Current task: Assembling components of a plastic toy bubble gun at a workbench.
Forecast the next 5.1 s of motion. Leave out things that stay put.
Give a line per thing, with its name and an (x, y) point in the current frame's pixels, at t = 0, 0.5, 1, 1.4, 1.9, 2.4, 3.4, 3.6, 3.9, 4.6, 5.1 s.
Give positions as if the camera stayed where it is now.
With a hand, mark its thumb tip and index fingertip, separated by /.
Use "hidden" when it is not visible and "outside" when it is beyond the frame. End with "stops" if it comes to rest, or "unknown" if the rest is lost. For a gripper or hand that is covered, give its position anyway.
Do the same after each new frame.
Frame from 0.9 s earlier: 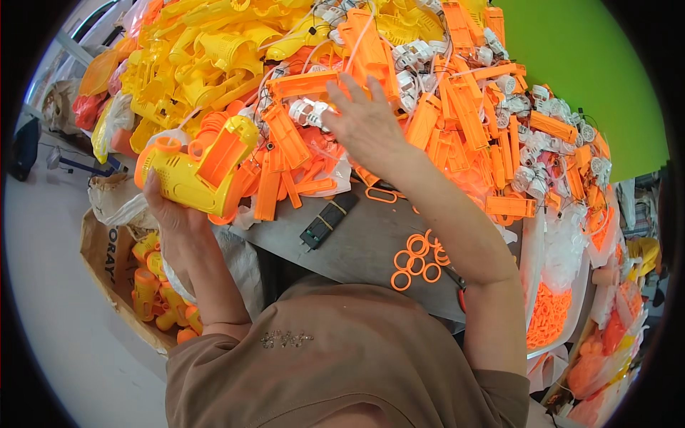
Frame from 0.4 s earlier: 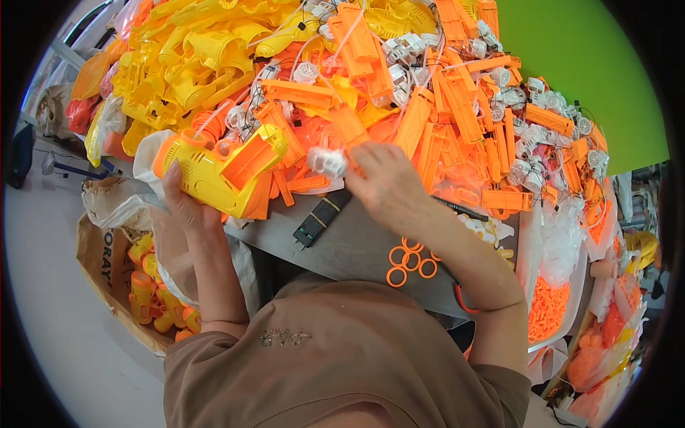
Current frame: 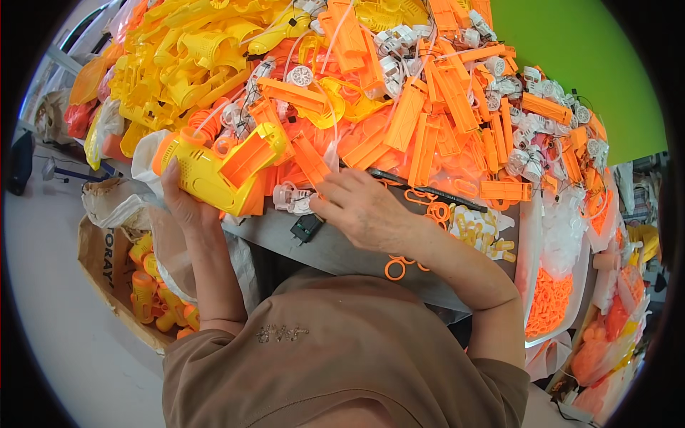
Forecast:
yellow and orange toy bubble gun: (217, 173) (230, 175) (242, 170) (255, 185) (302, 210) (331, 230) (214, 163) (219, 163) (200, 159) (222, 166) (243, 169)
yellow gun shell half: (345, 105) (345, 105) (342, 80) (306, 117) (330, 125) stops
left hand: (171, 163)/(184, 138) (183, 162)/(194, 134) (191, 151)/(204, 124) (200, 162)/(213, 125) (246, 182)/(279, 148) (283, 192)/(312, 164) (171, 150)/(187, 119) (174, 149)/(188, 119) (155, 151)/(168, 121) (177, 149)/(193, 119) (196, 152)/(215, 123)
right hand: (337, 214)/(325, 199) (369, 123)/(363, 116) (366, 101)/(363, 93) (325, 154)/(317, 136) (377, 226)/(369, 201) (393, 261)/(391, 234) (490, 228)/(495, 224) (478, 222)/(483, 217) (467, 217)/(471, 212) (450, 214)/(461, 197) (445, 199)/(447, 181)

